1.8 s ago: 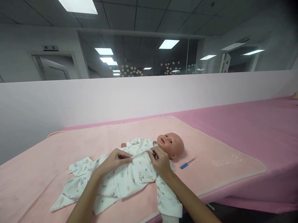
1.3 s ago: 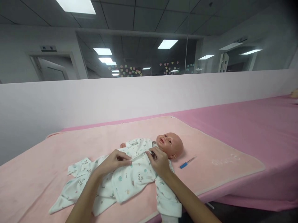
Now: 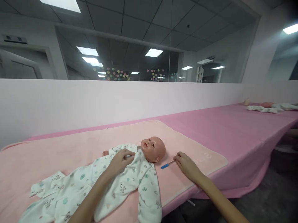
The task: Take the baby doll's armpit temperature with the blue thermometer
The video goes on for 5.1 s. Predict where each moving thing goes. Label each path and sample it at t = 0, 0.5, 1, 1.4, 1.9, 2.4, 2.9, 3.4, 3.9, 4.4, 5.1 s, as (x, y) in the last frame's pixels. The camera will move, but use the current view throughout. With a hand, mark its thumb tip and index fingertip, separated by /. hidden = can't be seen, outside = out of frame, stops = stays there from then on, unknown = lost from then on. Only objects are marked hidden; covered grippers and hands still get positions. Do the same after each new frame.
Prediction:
blue-capped thermometer: (169, 164) (151, 151) hidden hidden hidden hidden hidden hidden hidden hidden hidden
right hand: (177, 160)/(174, 162) (165, 151)/(161, 154) (130, 148)/(127, 147) (125, 149)/(127, 150) (126, 153)/(127, 155) (143, 149)/(139, 152) (155, 137)/(151, 139) (162, 138)/(152, 141) stops

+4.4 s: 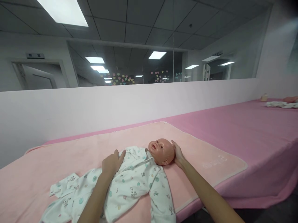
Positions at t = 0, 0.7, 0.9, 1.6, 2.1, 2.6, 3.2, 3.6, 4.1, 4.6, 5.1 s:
blue-capped thermometer: hidden hidden hidden hidden hidden (145, 137) (145, 138) (185, 167) stops
left hand: (125, 151)/(119, 158) (125, 152)/(119, 158) (125, 151)/(120, 158) (144, 160)/(144, 155) (127, 145)/(131, 151) unknown
right hand: (172, 140)/(161, 144) (171, 140)/(159, 144) (172, 140)/(160, 143) (169, 140)/(161, 144) (141, 154)/(137, 156) (157, 136)/(156, 143) (167, 133)/(163, 138) (198, 164)/(196, 167) (146, 156)/(143, 155) (149, 161)/(146, 155) (150, 160)/(144, 159)

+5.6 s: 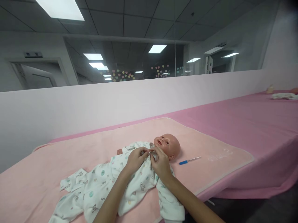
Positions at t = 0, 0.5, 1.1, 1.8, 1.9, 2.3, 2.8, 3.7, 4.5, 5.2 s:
left hand: (149, 152)/(151, 153) (149, 151)/(152, 151) (149, 151)/(151, 152) (148, 151)/(151, 156) (148, 152)/(152, 155) (147, 151)/(149, 155) (149, 151)/(151, 157) (148, 152)/(150, 154) (139, 165)/(141, 161) (143, 167)/(143, 160)
right hand: (153, 154)/(149, 152) (153, 154)/(149, 152) (153, 154)/(148, 153) (152, 154)/(148, 153) (151, 154)/(148, 154) (152, 155)/(147, 152) (152, 153)/(148, 152) (151, 155)/(149, 152) (147, 166)/(144, 165) (147, 162)/(144, 161)

